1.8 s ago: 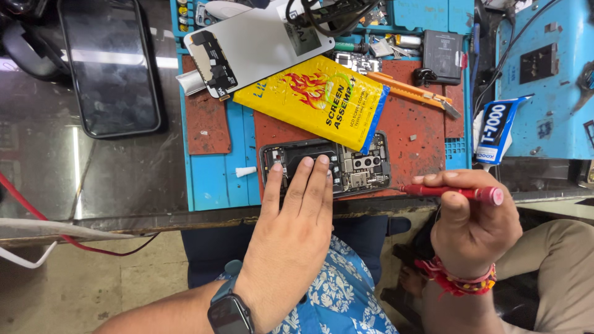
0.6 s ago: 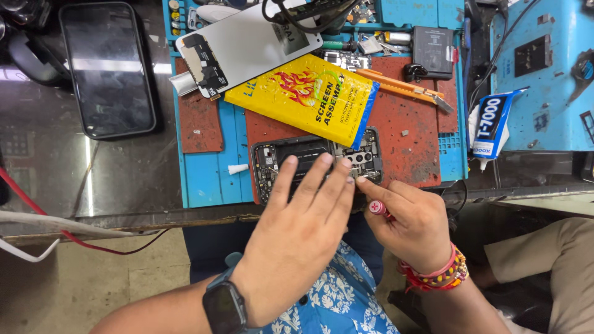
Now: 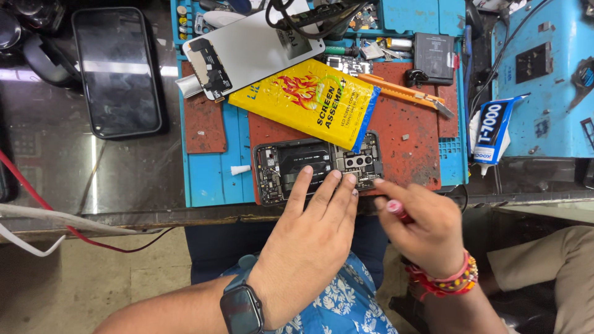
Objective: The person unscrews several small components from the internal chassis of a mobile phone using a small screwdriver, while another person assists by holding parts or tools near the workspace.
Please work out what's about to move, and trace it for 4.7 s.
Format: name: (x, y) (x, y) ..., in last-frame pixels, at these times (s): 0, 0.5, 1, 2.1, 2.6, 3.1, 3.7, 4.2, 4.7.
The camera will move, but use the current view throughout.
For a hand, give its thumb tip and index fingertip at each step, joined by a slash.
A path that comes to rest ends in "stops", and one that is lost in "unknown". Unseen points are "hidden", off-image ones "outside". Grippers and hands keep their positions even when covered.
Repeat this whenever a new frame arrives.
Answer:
red precision screwdriver: (399, 211) (465, 196) (439, 193) (442, 168) (399, 101) (458, 146) (456, 204) (451, 208) (443, 205)
yellow screen assembly packet: (307, 101) (307, 101) (307, 101) (307, 101) (286, 84) (287, 70) stops
left hand: (340, 235)/(350, 192) (344, 223)/(351, 195) (335, 253)/(347, 218) (326, 213)/(332, 170) (316, 206)/(310, 156) (315, 207)/(312, 158) (331, 210)/(344, 164) (326, 207)/(340, 162) (324, 206)/(340, 159)
right hand: (379, 200)/(379, 180) (448, 190)/(434, 177) (422, 190)/(409, 179) (425, 162)/(405, 156) (383, 102)/(358, 92) (483, 105)/(437, 110) (428, 201)/(456, 191) (415, 198)/(453, 196) (412, 196)/(449, 189)

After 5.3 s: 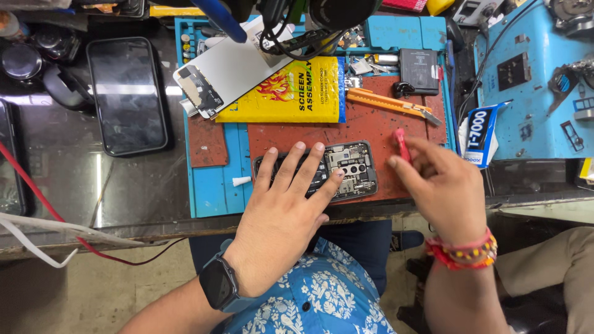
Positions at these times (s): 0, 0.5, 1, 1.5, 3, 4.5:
red precision screwdriver: (404, 151) (411, 153) (411, 153) (411, 153) (416, 223) (422, 166)
blue T-7000 glue tube: (479, 134) (485, 129) (496, 129) (477, 109) stops
right hand: (394, 161)/(406, 142) (474, 161)/(486, 158) (496, 156)/(515, 149) (480, 148)/(493, 139) (390, 206)/(403, 204) (393, 156)/(404, 155)

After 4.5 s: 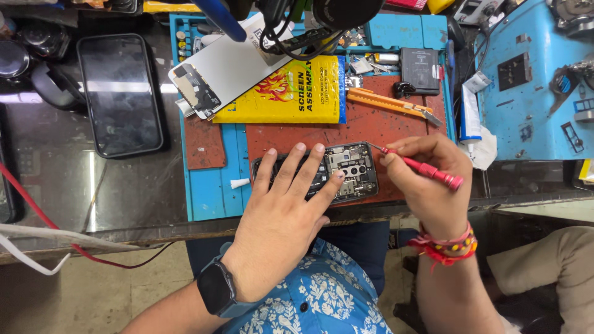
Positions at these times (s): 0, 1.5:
red precision screwdriver: (419, 167) (433, 158)
left hand: (324, 222)/(337, 176) (150, 67)/(87, 41)
right hand: (390, 157)/(401, 155) (409, 147)/(415, 140)

